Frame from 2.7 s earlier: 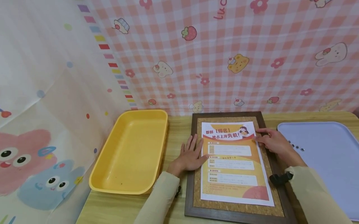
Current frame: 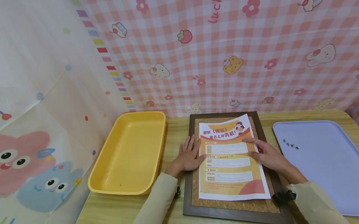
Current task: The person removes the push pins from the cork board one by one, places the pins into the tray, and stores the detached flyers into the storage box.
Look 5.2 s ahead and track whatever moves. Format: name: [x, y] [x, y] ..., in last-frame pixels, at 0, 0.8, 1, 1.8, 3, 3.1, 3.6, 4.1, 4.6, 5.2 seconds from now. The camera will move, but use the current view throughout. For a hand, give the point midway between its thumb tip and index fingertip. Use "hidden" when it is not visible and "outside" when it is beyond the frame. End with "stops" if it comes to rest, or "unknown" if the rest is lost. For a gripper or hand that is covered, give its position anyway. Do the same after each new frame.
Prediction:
orange and white printed flyer: [229, 157] [227, 151] [227, 151] [219, 148] [199, 144] [196, 143] [184, 142] [172, 144] [163, 146] [150, 148]
left hand: [201, 144] [202, 142] [201, 142] [190, 140] [170, 137] [169, 137] [159, 137] [149, 138] [142, 139] [130, 139]
right hand: [240, 144] [240, 138] [239, 138] [234, 134] [215, 129] [212, 128] [201, 129] [191, 132] [184, 135] [172, 136]

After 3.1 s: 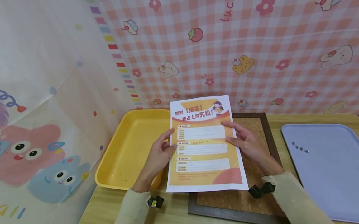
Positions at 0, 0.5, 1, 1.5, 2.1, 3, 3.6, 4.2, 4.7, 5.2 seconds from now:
orange and white printed flyer: [204, 142] [191, 142] [179, 143] [170, 145] [157, 146] [144, 147] [139, 149] [138, 150] [139, 151] [141, 154]
left hand: [176, 135] [166, 135] [156, 135] [149, 137] [137, 136] [127, 136] [124, 138] [124, 139] stops
right hand: [220, 128] [209, 129] [199, 131] [191, 134] [179, 135] [164, 137] [159, 139] [158, 140] [157, 141] [156, 144]

